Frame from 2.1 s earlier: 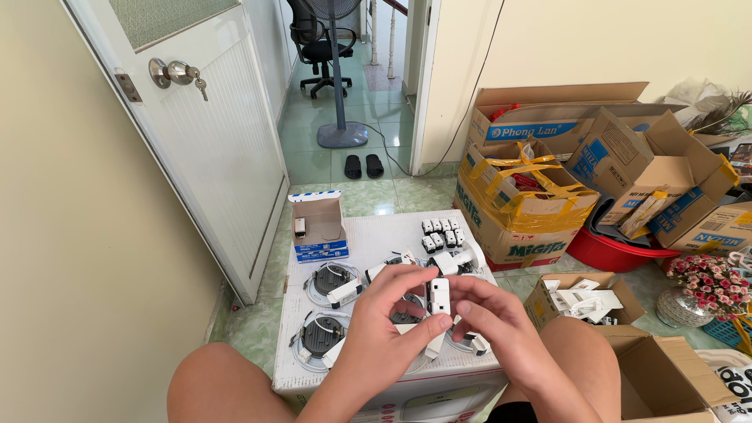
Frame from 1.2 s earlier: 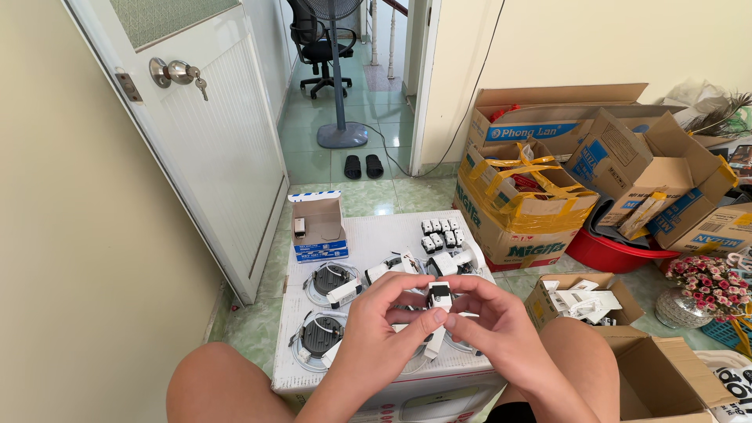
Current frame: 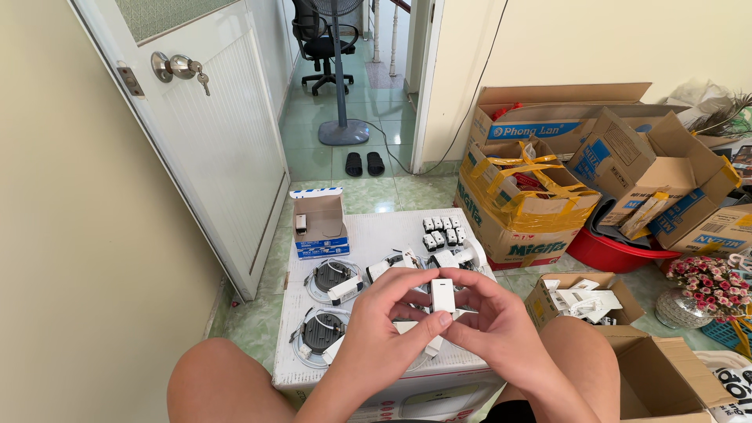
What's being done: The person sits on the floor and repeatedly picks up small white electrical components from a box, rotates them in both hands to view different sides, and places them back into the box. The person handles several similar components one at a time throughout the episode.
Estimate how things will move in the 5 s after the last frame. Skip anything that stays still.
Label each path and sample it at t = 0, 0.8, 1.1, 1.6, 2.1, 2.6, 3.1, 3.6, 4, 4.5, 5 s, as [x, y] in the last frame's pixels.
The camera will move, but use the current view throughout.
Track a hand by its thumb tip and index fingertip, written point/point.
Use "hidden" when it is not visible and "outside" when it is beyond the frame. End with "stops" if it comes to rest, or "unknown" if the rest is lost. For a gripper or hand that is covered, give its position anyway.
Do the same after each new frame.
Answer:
left hand: [444, 314]/[443, 272] [433, 306]/[434, 278] [428, 293]/[433, 280] [440, 308]/[426, 281] [433, 304]/[427, 283] [432, 305]/[423, 286] [426, 301]/[422, 283] [421, 298]/[433, 286] [421, 288]/[431, 304] [435, 306]/[436, 293] [424, 285]/[429, 306]

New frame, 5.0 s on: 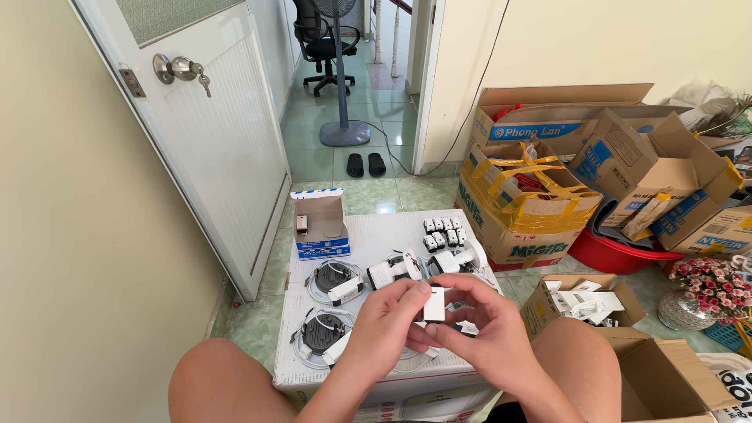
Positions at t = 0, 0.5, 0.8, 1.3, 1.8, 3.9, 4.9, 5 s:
white and black switch module: [432, 303] [419, 296] [369, 279] [301, 222] stops
white and black switch module: [429, 242] [429, 242] [429, 242] [429, 242] [429, 242] [415, 230] [416, 275] [416, 277]
left hand: [426, 287]/[431, 307] [422, 309]/[424, 295] [373, 289]/[374, 281] [290, 242]/[278, 230] [294, 242]/[293, 230] [432, 209]/[423, 220] [413, 276]/[409, 261] [416, 284]/[410, 262]
right hand: [430, 330]/[434, 284] [420, 321]/[422, 281] [377, 305]/[373, 269] [309, 235]/[306, 218] [315, 237]/[315, 224] [510, 330]/[509, 322] [412, 293]/[415, 261] [412, 297]/[413, 262]

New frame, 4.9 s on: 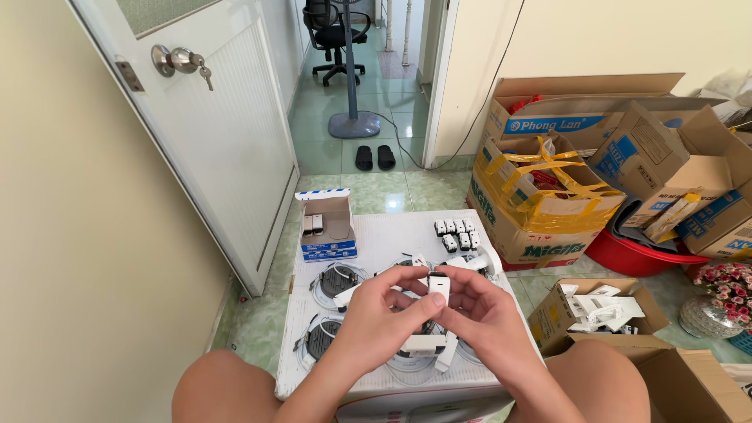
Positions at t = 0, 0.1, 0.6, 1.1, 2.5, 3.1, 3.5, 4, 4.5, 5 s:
white and black switch module: [438, 289] [439, 293] [442, 301] [447, 303] [439, 305] [444, 309] [443, 302] [447, 307] [439, 309] [446, 309]
left hand: [438, 295]/[432, 275] [441, 306]/[432, 276] [447, 325]/[442, 288] [448, 324]/[445, 285] [445, 324]/[440, 285] [447, 334]/[447, 290] [448, 323]/[442, 283] [448, 331]/[449, 282] [445, 323]/[440, 290] [440, 321]/[443, 288]
right hand: [435, 310]/[437, 274] [434, 315]/[435, 275] [459, 321]/[447, 293] [453, 313]/[442, 290] [446, 326]/[441, 293] [454, 316]/[441, 296] [447, 327]/[443, 286] [445, 336]/[448, 285] [440, 335]/[445, 289] [438, 337]/[449, 288]

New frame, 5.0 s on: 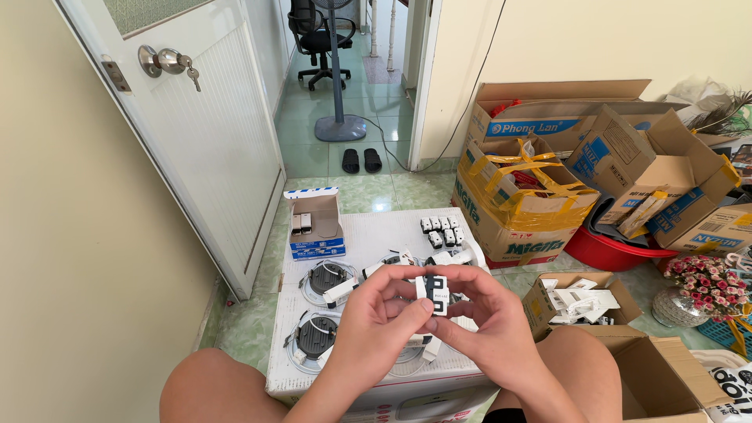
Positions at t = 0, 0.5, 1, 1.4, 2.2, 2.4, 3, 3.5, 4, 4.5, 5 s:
white and black switch module: [432, 294] [432, 294] [433, 295] [428, 292] [432, 295] [435, 294] [425, 301] [426, 295] [402, 276] [335, 228] [315, 223]
left hand: [428, 304]/[430, 275] [423, 300]/[423, 275] [434, 308]/[425, 277] [438, 312]/[423, 281] [422, 305]/[421, 284] [419, 302]/[423, 289] [419, 284]/[424, 296] [423, 302]/[424, 288] [399, 279]/[402, 272] [326, 229]/[329, 231] [299, 238]/[286, 225]
right hand: [426, 321]/[435, 274] [428, 316]/[435, 276] [429, 317]/[436, 275] [433, 316]/[432, 275] [426, 321]/[430, 273] [425, 320]/[431, 276] [423, 325]/[422, 278] [422, 319]/[426, 276] [401, 302]/[402, 260] [343, 249]/[338, 222] [325, 233]/[324, 225]

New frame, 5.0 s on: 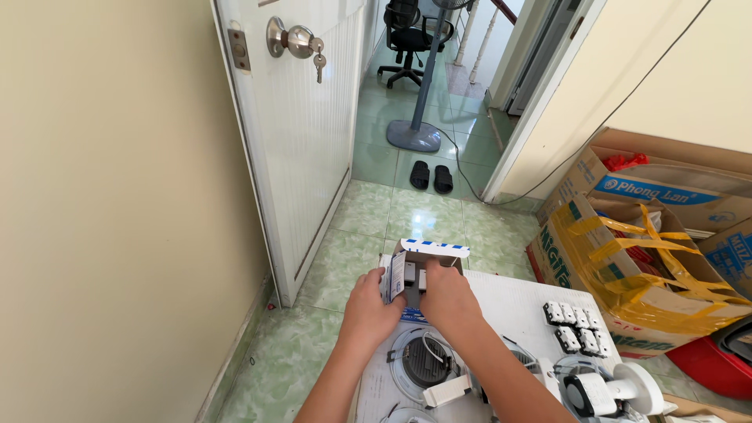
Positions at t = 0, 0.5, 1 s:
left hand: [401, 295]/[383, 269] [399, 295]/[390, 274] [397, 306]/[367, 273]
right hand: [432, 295]/[430, 281] [427, 292]/[424, 280] [562, 318]/[559, 313]

